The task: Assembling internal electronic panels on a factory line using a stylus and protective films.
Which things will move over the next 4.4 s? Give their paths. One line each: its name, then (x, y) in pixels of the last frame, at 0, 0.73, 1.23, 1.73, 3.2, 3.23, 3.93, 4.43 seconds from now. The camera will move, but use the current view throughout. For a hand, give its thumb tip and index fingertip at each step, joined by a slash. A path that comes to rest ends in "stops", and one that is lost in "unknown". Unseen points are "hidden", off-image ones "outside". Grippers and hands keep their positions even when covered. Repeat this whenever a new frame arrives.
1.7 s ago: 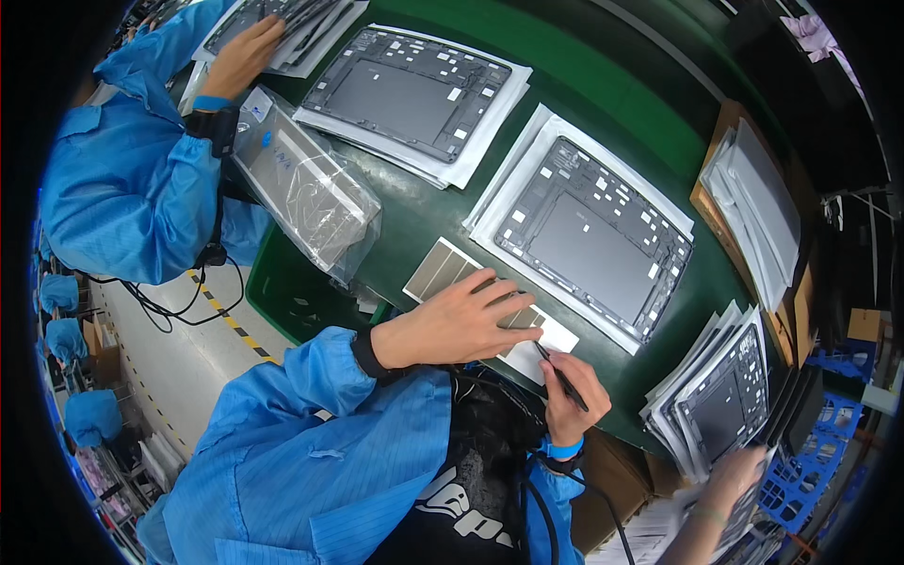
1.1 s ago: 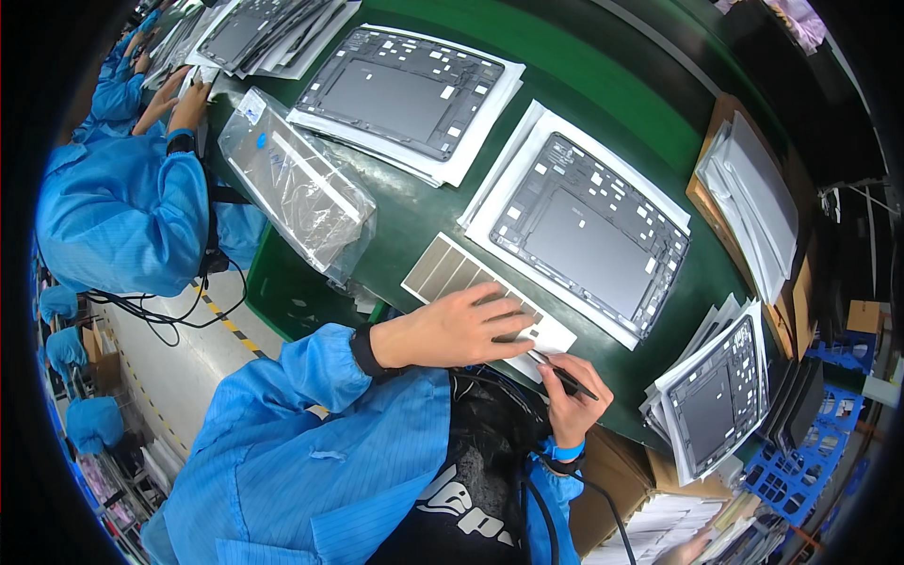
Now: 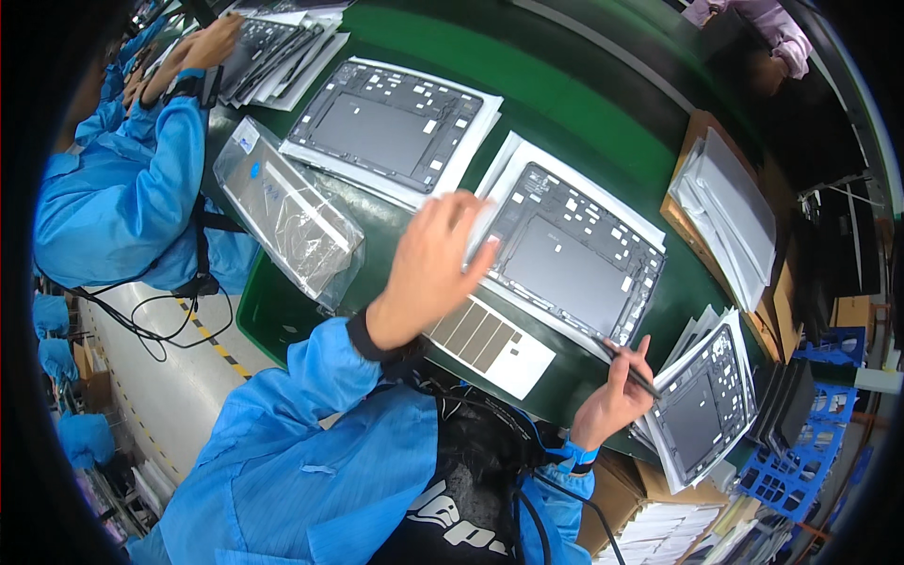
black tweezers: (631, 370) (630, 334) (661, 294) (655, 294) (629, 366) (622, 369) (616, 359) (618, 359)
grey tablet panel on white film: (573, 257) (545, 253) (529, 267) (529, 267) (529, 267) (529, 267) (529, 267) (540, 280)
left hand: (495, 244)/(487, 200) (521, 269)/(540, 221) (535, 307)/(562, 280) (577, 286)/(599, 270) (580, 294)/(611, 274) (580, 289)/(606, 266) (427, 251)/(414, 252) (441, 265)/(430, 267)
right hand: (617, 352)/(619, 352) (618, 322)/(619, 319) (649, 283)/(652, 284) (638, 284)/(643, 284) (606, 347)/(617, 342) (607, 352)/(617, 348) stops

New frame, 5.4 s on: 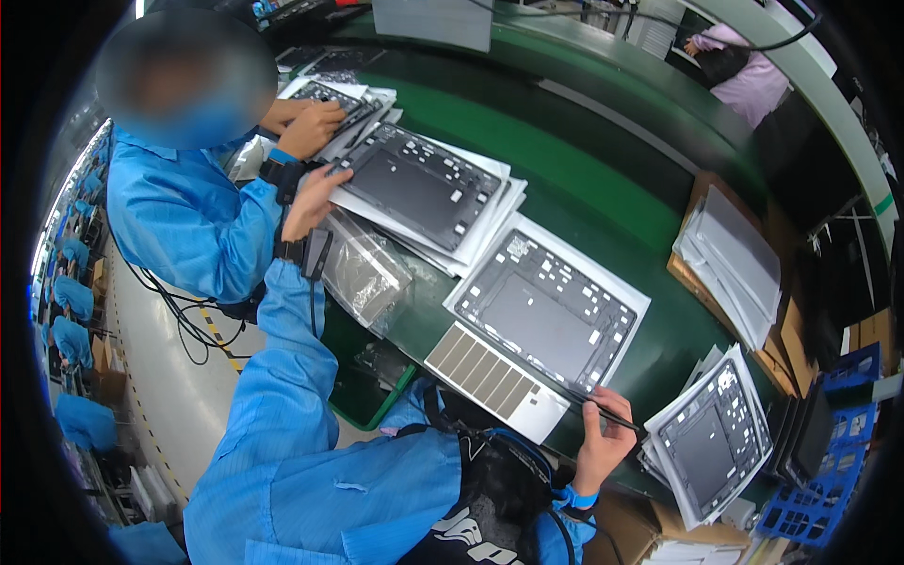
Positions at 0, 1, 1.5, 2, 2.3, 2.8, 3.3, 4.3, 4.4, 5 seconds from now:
black tweezers: (607, 412) (564, 420) (562, 421) (653, 362) (661, 336) (655, 329) (654, 331) (617, 359) (621, 358) (630, 408)
white sheet of brown adhesive strips: (496, 383) (491, 380) (491, 380) (493, 386) (493, 386) (493, 386) (493, 386) (493, 386) (493, 386) (468, 370)
grey tablet panel on white film: (547, 311) (547, 311) (547, 311) (547, 311) (547, 311) (547, 311) (547, 311) (542, 324) (544, 324) (413, 195)
left hand: (348, 170)/(345, 167) (514, 416)/(536, 393) (514, 416)/(536, 393) (546, 389)/(563, 367) (581, 338)/(605, 317) (583, 339)/(609, 318) (588, 340)/(610, 320) (467, 300)/(448, 296) (466, 301)/(448, 298) (340, 167)/(347, 173)
right hand: (590, 402)/(597, 398) (546, 417)/(558, 410) (548, 416)/(558, 409) (636, 352)/(639, 351) (648, 325)/(652, 326) (640, 324)/(647, 325) (639, 323)/(646, 325) (609, 352)/(613, 358) (613, 348)/(613, 356) (501, 406)/(521, 382)

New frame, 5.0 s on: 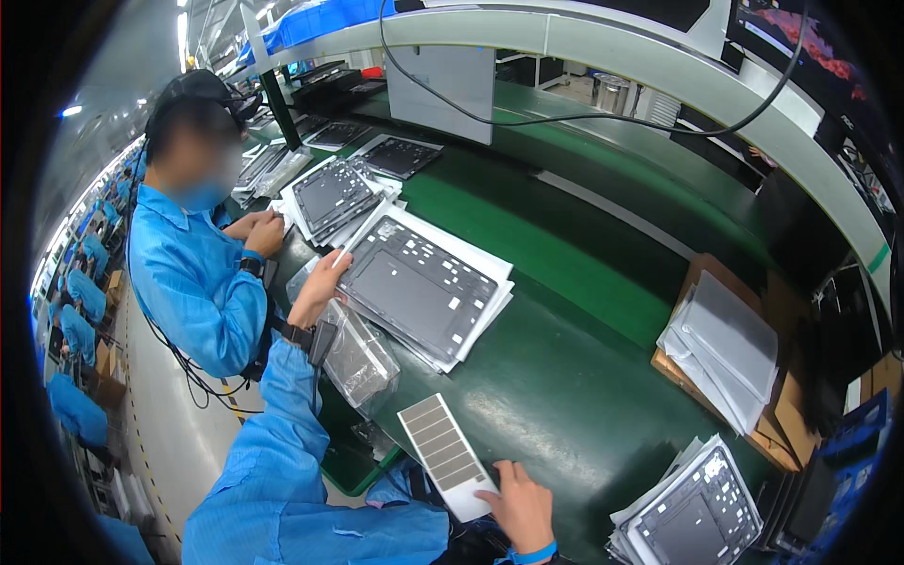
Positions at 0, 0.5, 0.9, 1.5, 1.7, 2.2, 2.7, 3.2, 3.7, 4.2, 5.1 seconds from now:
black tweezers: (601, 501) (596, 556) hidden hidden hidden (661, 521) (556, 538) (539, 514) (552, 510) (524, 517) (542, 526)
white sheet of brown adhesive strips: (448, 456) (489, 454) (500, 454) (494, 468) (491, 466) (488, 461) (482, 465) stops
stack of tablet panels and white films: (689, 514) (689, 514) (691, 529) (658, 471) (619, 433) (584, 403) stops
grey tablet panel on white film: (696, 513) (696, 513) (699, 531) (666, 469) (625, 429) (585, 398) stops
left hand: (350, 255)/(357, 260) (454, 444)/(485, 418) (480, 489)/(506, 474) (474, 505)/(504, 495) (476, 503)/(504, 492) (482, 494)/(507, 480) (484, 491)/(517, 478) (487, 490)/(520, 477) (487, 489)/(520, 477) (488, 488)/(521, 477) (483, 501)/(518, 490)
right hand: (478, 491)/(500, 471) (603, 534)/(604, 537) (729, 558)/outside (711, 506)/(695, 530) (684, 470)/(677, 500) (719, 506)/(697, 487) (539, 520)/(554, 520) (521, 507)/(534, 499) (535, 501)/(543, 497) (515, 506)/(522, 500) (526, 518)/(539, 512)

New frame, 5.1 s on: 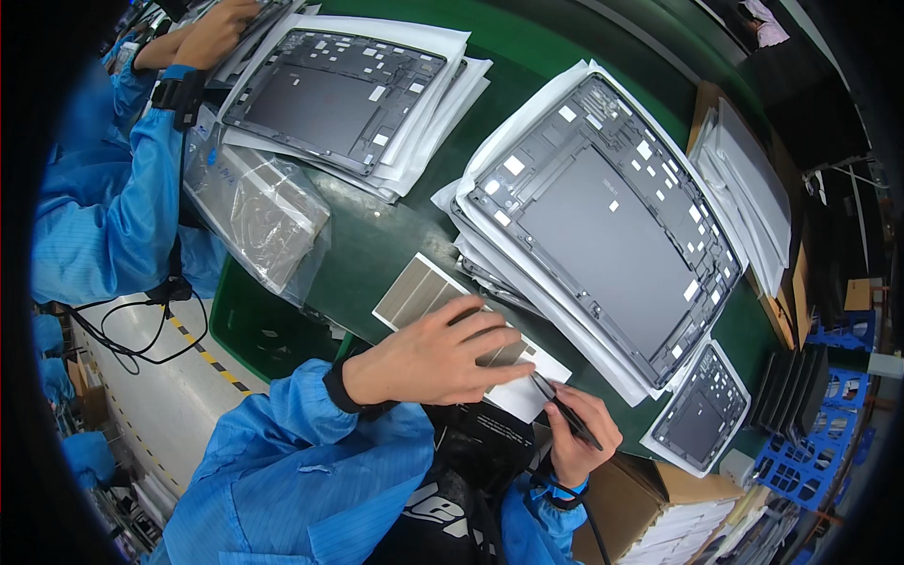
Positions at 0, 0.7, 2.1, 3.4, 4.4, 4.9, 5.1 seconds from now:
black tweezers: (568, 412) (572, 418) (767, 329) (747, 302) (659, 381) (651, 370) (632, 369)
grey tablet panel on white film: (605, 226) (605, 226) (605, 226) (605, 226) (612, 226) (604, 192) (447, 77)
left hand: (485, 389)/(532, 368) (479, 393)/(532, 373) (646, 343)/(702, 321) (676, 281)/(713, 259) (494, 166)/(469, 157) (512, 93)/(516, 102) (289, 48)/(305, 51)
right hand: (544, 402)/(561, 392) (545, 408)/(565, 398) (750, 313)/(756, 306) (732, 290)/(737, 285) (653, 365)/(661, 364) (633, 357)/(661, 343) (594, 362)/(666, 330)

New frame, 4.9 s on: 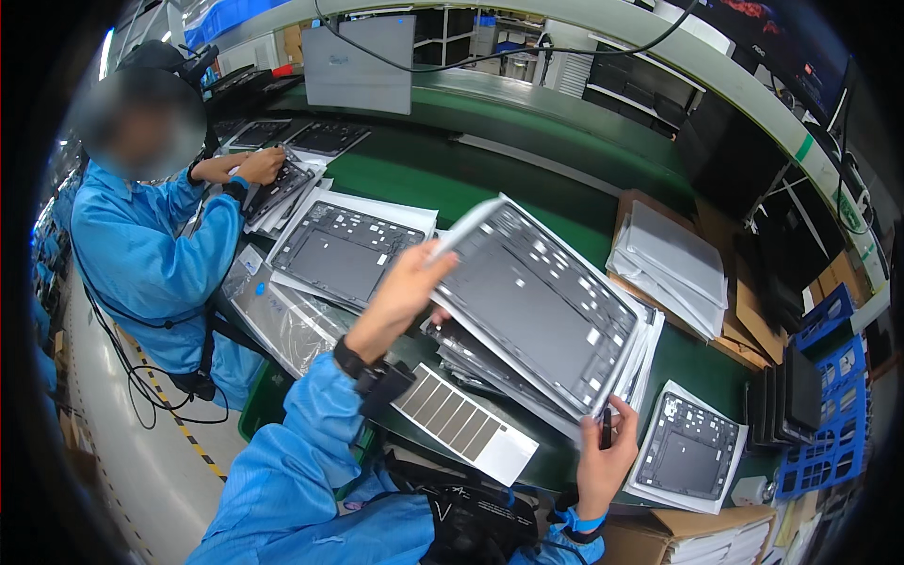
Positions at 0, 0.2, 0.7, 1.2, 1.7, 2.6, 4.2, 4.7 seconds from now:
black tweezers: (606, 425) (589, 428) (593, 433) (606, 486) (549, 463) (541, 460) (664, 353) (664, 348)
grey tablet panel on white film: (535, 307) (426, 245) (340, 259) stops
left hand: (460, 256)/(466, 260) (326, 222)/(334, 225) (271, 252)/(262, 242) (488, 464)/(506, 434) (487, 471)/(504, 448) unknown
right hand: (585, 417)/(610, 404) (558, 430)/(609, 391) (568, 434)/(611, 394) (597, 460)/(571, 470) (523, 460)/(536, 448) (522, 454)/(533, 445) (647, 347)/(651, 345) (647, 343)/(650, 342)

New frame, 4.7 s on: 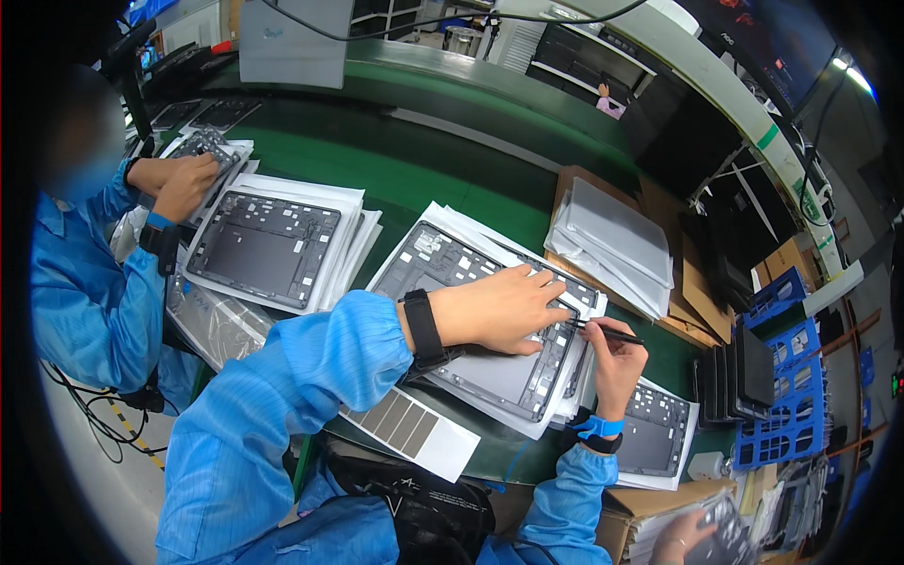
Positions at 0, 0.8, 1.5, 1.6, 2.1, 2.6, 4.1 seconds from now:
black tweezers: (607, 331) (586, 432) (557, 440) (569, 448) (573, 475) (487, 447) (462, 483)
grey tablet panel on white film: (472, 321) (472, 321) (368, 271) (300, 252) (264, 252) stops
left hand: (534, 346)/(559, 314) (383, 281)/(364, 258) (253, 259)/(253, 243) (203, 250)/(208, 238) (193, 264)/(163, 248) (422, 446)/(438, 414) (425, 438)/(440, 411)
right hand: (589, 326)/(592, 323) (589, 427)/(574, 435) (537, 422)/(524, 440) (555, 425)/(537, 444) (586, 454)/(544, 450) (467, 444)/(478, 437) (440, 474)/(448, 464)

